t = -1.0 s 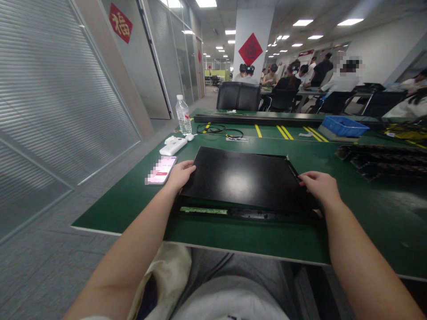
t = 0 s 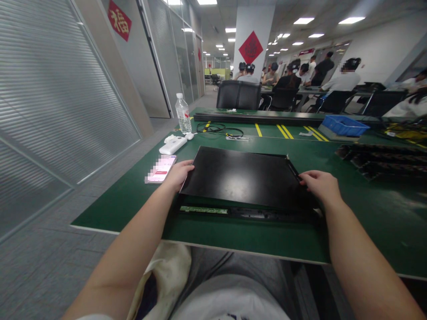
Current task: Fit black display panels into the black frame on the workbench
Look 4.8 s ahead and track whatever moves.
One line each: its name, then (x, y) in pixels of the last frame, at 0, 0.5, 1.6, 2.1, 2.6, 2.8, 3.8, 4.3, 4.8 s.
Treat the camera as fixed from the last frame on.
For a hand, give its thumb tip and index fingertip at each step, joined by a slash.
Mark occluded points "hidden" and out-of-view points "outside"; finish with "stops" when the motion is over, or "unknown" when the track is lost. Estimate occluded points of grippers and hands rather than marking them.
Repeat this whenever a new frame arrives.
left hand: (195, 169)/(197, 160) (197, 167)/(197, 161) (200, 174)/(197, 172) (200, 175)/(195, 172) (197, 164)/(196, 159) (197, 164)/(197, 158) (198, 166)/(196, 162) (198, 170)/(196, 167) (199, 176)/(196, 174)

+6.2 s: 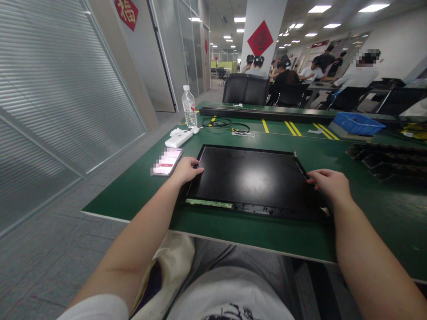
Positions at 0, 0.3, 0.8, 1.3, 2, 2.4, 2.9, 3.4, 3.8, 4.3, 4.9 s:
left hand: (204, 171)/(201, 168) (203, 170)/(201, 168) (203, 170)/(203, 165) (204, 169)/(203, 160) (214, 214)/(232, 183) (215, 213)/(234, 190) (208, 175)/(207, 164) (196, 191)/(205, 165) (196, 191)/(205, 169) (197, 189)/(206, 172) (196, 189)/(204, 173)
right hand: (310, 174)/(308, 177) (309, 174)/(308, 177) (309, 174)/(308, 176) (309, 175)/(307, 176) (308, 177)/(305, 175) (309, 182)/(304, 176) (304, 180)/(301, 176) (302, 180)/(300, 178) (310, 184)/(300, 178) stops

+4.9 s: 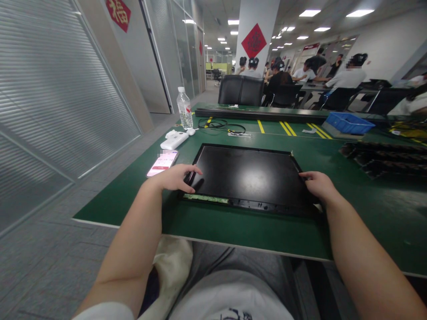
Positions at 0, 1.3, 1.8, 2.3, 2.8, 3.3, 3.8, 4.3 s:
left hand: (193, 191)/(201, 175) (193, 168)/(195, 165) (191, 172)/(199, 168) (191, 172)/(199, 167) (191, 172)/(199, 167) (191, 171)/(199, 166) (190, 171)/(198, 164) (192, 169)/(193, 165)

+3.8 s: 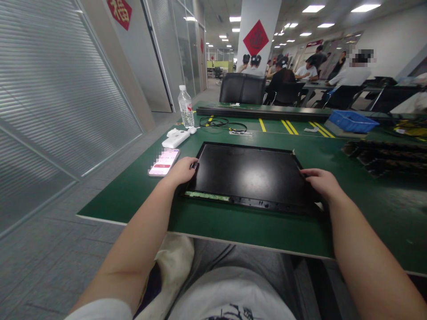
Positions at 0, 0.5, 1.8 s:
left hand: (191, 169)/(199, 162) (193, 167)/(194, 164) (203, 160)/(195, 151)

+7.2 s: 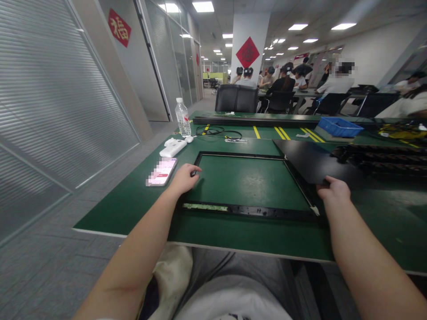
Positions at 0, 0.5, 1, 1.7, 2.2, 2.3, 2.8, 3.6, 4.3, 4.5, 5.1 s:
black display panel: (310, 158) (308, 155) (264, 155) (245, 162) (235, 168) (235, 168) (233, 167) (240, 172) stops
left hand: (197, 176)/(201, 172) (197, 173)/(201, 170) (171, 151)/(183, 153) (180, 152)/(183, 148) (180, 151)/(182, 150) (180, 152)/(180, 150) (182, 156)/(182, 153) (191, 161)/(187, 158) (191, 162)/(187, 160) stops

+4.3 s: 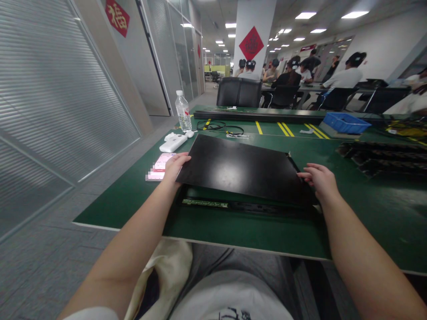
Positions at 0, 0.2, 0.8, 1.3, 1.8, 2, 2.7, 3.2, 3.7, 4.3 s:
left hand: (191, 157)/(187, 155) (192, 158)/(188, 155) (193, 159)/(189, 157) (195, 160)/(190, 158) (196, 161)/(191, 158) stops
right hand: (302, 171)/(305, 166) (302, 170)/(305, 166) (302, 172)/(305, 167) (303, 172)/(305, 168) (304, 173)/(305, 168) (304, 173)/(306, 169) (303, 174)/(304, 170) (303, 175)/(303, 170) (303, 176)/(302, 172) (302, 175)/(301, 173)

